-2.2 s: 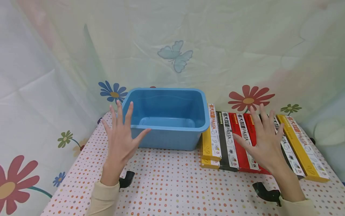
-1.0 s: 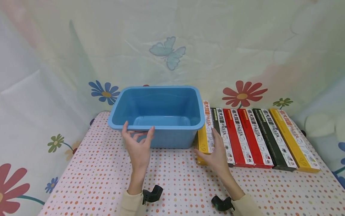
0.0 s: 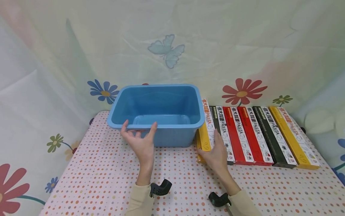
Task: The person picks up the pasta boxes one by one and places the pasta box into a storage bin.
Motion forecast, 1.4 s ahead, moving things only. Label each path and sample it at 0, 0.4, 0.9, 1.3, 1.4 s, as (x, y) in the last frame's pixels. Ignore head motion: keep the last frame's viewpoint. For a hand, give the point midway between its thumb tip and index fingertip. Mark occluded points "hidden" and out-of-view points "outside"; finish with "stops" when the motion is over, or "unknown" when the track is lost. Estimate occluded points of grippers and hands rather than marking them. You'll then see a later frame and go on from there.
yellow pasta box: (206, 126) (214, 128) (235, 116) (202, 100) (194, 98)
right hand: (216, 139) (226, 142) (255, 135) (233, 114) (225, 109)

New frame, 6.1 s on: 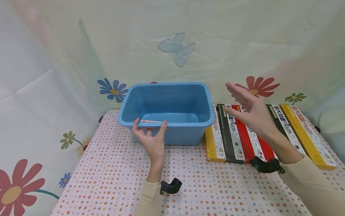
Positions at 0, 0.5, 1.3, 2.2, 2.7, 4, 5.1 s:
right hand: (233, 97) (223, 137) (223, 144) (225, 141) (228, 144) (220, 147) (227, 145)

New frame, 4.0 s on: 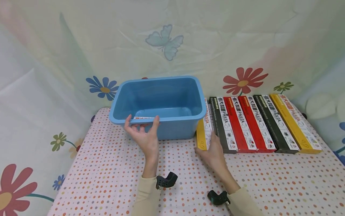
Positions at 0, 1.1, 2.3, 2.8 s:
yellow pasta box: (204, 126) (207, 125) (194, 82) (165, 96)
right hand: (213, 139) (220, 137) (224, 95) (192, 95)

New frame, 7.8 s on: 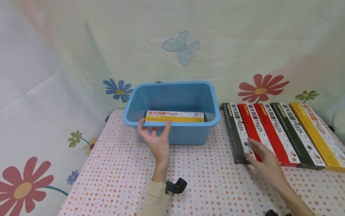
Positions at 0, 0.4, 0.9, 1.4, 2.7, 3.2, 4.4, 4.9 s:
black pasta box: (237, 132) (237, 132) (237, 132) (237, 133) (234, 131) (233, 130) (240, 131) (244, 100)
right hand: (254, 145) (254, 148) (255, 148) (256, 149) (247, 149) (246, 148) (258, 148) (269, 119)

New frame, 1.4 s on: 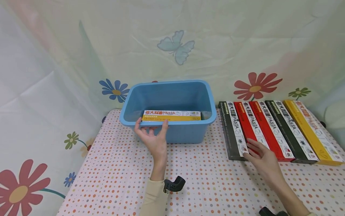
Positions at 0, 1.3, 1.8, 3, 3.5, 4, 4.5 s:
black pasta box: (233, 130) (230, 129) (230, 128) (236, 128) (239, 98) (178, 95) (168, 109)
right hand: (252, 146) (243, 146) (242, 145) (254, 145) (264, 116) (208, 102) (194, 107)

